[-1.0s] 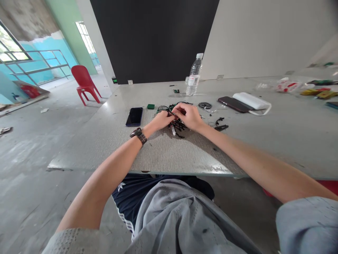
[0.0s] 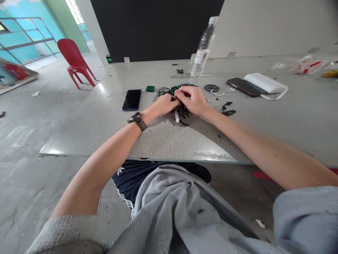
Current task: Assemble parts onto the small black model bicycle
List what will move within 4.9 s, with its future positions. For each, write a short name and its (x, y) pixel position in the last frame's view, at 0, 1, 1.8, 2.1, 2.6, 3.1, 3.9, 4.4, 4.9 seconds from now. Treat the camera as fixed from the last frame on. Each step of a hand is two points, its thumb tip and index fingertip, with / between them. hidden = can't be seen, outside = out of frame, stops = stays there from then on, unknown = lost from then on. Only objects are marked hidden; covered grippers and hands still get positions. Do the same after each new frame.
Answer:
left hand: (179, 101)/(172, 106) (179, 102)/(172, 106) (179, 101)/(171, 105) (178, 101)/(172, 106) (179, 101)/(174, 108) (180, 101)/(175, 108) (179, 101)/(175, 107) (181, 101)/(174, 107) (182, 103)/(179, 107)

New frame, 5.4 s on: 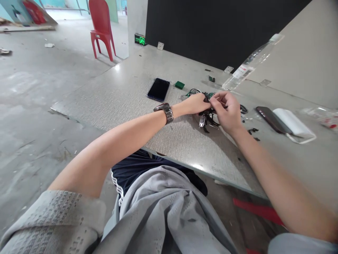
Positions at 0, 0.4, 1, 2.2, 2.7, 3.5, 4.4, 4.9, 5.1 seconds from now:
small black model bicycle: (208, 117) (207, 112) (207, 110) (186, 112) (185, 113) (187, 114) (188, 114) (186, 115) (184, 115)
small black screwdriver: hidden (222, 100) (226, 95) (220, 105) (228, 101) (225, 113) (212, 109) (211, 111) (213, 112)
left hand: (211, 104)/(204, 112) (211, 98)/(204, 104) (211, 97)/(206, 105) (204, 111)/(193, 117) (202, 109)/(193, 116) (204, 108)/(197, 115) (205, 106)/(195, 115) (202, 111)/(196, 115) (202, 111)/(193, 115)
right hand: (209, 98)/(211, 101) (210, 98)/(208, 98) (214, 96)/(218, 98) (217, 103)/(216, 107) (225, 100)/(218, 104) (223, 115)/(218, 115) (203, 109)/(198, 106) (200, 113)/(196, 108) (203, 114)/(200, 112)

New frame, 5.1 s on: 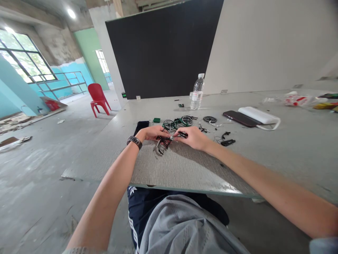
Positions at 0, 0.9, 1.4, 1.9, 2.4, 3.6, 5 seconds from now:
small black screwdriver: (181, 135) (180, 136) (178, 138) (195, 126) (185, 128) (180, 134) (181, 134)
left hand: (173, 136)/(170, 141) (173, 129)/(172, 139) (175, 131)/(167, 139) (174, 132)/(173, 140) (174, 132)/(173, 139) (174, 133)/(170, 139) (173, 129)/(172, 138)
right hand: (174, 139)/(173, 138) (175, 138)/(170, 134) (172, 140)/(167, 136) (190, 127)/(189, 126) (181, 124)/(180, 128) (172, 133)/(176, 132) (174, 132)/(169, 130)

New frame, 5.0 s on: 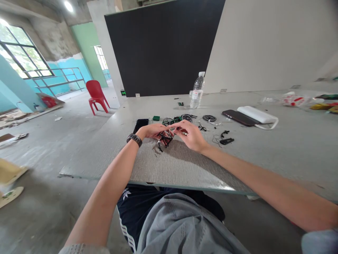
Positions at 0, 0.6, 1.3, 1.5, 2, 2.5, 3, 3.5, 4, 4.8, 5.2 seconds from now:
small black screwdriver: (181, 132) (180, 133) (178, 138) (178, 138) (177, 138) (176, 138) (186, 130) (183, 132) (184, 131) (180, 133) (180, 135)
right hand: (174, 130)/(169, 127) (175, 131)/(169, 128) (172, 141)/(170, 140) (171, 140)/(171, 141) (172, 140)/(170, 141) (173, 140)/(170, 140) (181, 131)/(181, 131) (177, 135)/(180, 136) (176, 132)/(178, 133) (173, 134)/(171, 136) (176, 129)/(176, 130)

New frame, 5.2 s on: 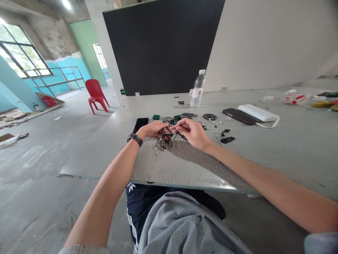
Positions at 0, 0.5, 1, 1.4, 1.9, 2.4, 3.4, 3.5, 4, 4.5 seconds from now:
small black screwdriver: (181, 134) (180, 133) (180, 131) (178, 134) (179, 135) (180, 134) (183, 125) stops
left hand: (171, 123)/(172, 133) (171, 124)/(171, 133) (172, 123)/(170, 132) (172, 123)/(171, 134) (172, 123)/(172, 133) (169, 138)/(175, 131) (170, 141)/(170, 138) stops
right hand: (176, 127)/(177, 128) (175, 128)/(177, 129) (173, 132)/(173, 132) (171, 135)/(170, 140) (171, 137)/(169, 140) (173, 135)/(171, 139) (179, 126)/(178, 133) stops

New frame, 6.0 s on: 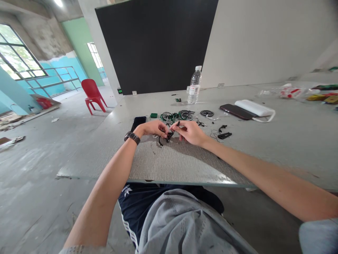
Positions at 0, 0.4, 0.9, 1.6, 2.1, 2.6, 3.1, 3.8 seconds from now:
left hand: (167, 139)/(167, 137) (169, 138)/(170, 137) (171, 138)/(170, 138) (172, 138)/(170, 137) stops
right hand: (171, 127)/(172, 132) (170, 130)/(171, 134) (170, 131)/(172, 134) (169, 131)/(172, 135) (169, 133)/(171, 134) stops

